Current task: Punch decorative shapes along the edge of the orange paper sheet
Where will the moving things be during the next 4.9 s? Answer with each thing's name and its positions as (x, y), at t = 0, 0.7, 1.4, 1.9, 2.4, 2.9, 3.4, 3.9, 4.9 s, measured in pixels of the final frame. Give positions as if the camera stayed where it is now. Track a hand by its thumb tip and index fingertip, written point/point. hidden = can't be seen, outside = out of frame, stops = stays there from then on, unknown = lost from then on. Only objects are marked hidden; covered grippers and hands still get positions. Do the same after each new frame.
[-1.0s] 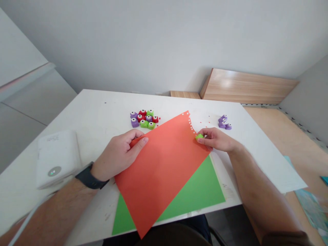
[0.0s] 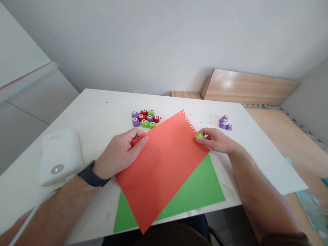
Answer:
green craft punch: (199, 137) (199, 136) (199, 134) (203, 129) (206, 124) stops
right hand: (196, 140)/(197, 141) (195, 139)/(197, 139) (196, 138)/(196, 138) (201, 130)/(201, 133) (205, 124)/(206, 128) (208, 122)/(207, 126) (205, 128)/(206, 124) (205, 128)/(206, 122) (206, 123)/(207, 124)

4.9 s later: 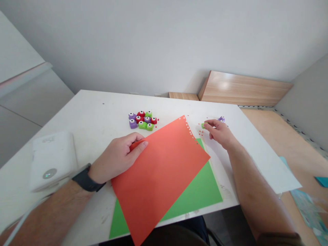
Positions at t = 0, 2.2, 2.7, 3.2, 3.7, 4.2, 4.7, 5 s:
orange paper sheet: (159, 173) (159, 174) (158, 175) (158, 175) (157, 175) (158, 175) (157, 180) (159, 183)
green craft punch: (204, 126) (214, 122) (214, 125) (222, 124) (220, 129) stops
right hand: (204, 124)/(204, 125) (211, 122)/(213, 121) (214, 124)/(214, 123) (219, 124)/(223, 122) (219, 127)/(222, 130) (218, 128)/(224, 124) (214, 122)/(218, 120) (190, 121)/(191, 118)

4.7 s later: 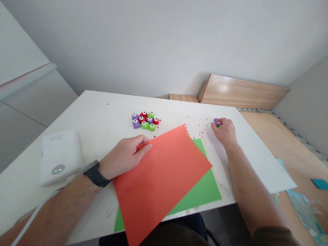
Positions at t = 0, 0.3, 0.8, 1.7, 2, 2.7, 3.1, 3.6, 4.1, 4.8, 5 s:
orange paper sheet: (159, 178) (162, 181) (159, 182) (160, 179) (160, 177) (161, 178) (161, 176) (161, 175) (161, 171) (161, 166) (161, 166)
green craft punch: (152, 127) (152, 127) (152, 126) (196, 132) (190, 139) (195, 132) (195, 133) (202, 133) (202, 134) (202, 137) (201, 138)
left hand: (151, 145)/(147, 150) (152, 146)/(149, 151) (152, 147)/(149, 152) (153, 146)/(149, 151) (153, 147)/(149, 151) (153, 146)/(149, 150) (153, 146)/(149, 149) (153, 146)/(148, 149) (152, 143)/(148, 147) (149, 139)/(147, 142) (149, 140)/(146, 142)
right hand: (213, 124)/(217, 122) (191, 122)/(192, 119) (153, 130)/(152, 126) (199, 133)/(203, 131) (195, 134)/(196, 131) (192, 137)/(192, 129) (195, 132)/(193, 134) (201, 128)/(199, 132) (200, 134)/(202, 138) (201, 137)/(201, 142) (201, 138)/(202, 143)

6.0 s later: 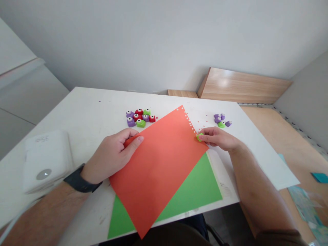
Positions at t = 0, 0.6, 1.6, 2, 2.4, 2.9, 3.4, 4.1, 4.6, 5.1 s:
green craft punch: (200, 137) (200, 136) (199, 136) (198, 135) (200, 132) (204, 127) (206, 124) (207, 121) (220, 121) (216, 125)
right hand: (199, 138)/(202, 143) (199, 139)/(202, 142) (196, 139)/(198, 140) (194, 139)/(198, 141) (197, 134)/(199, 137) (202, 128)/(205, 132) (202, 128)/(203, 124) (205, 124)/(207, 119) (219, 122)/(221, 121) (218, 122)/(220, 124)

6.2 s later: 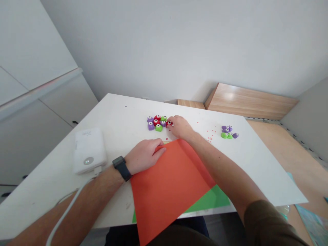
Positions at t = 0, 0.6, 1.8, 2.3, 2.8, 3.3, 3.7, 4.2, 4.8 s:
orange paper sheet: (171, 182) (173, 178) (173, 164) stops
red craft punch: (170, 124) (212, 134) (213, 140) (213, 141) stops
left hand: (165, 148)/(162, 152) (166, 147)/(163, 151) (163, 139)/(159, 141) stops
right hand: (167, 125)/(167, 123) (208, 133)/(207, 133) (212, 139)/(210, 144) (212, 140)/(209, 146) (210, 143)/(210, 148) stops

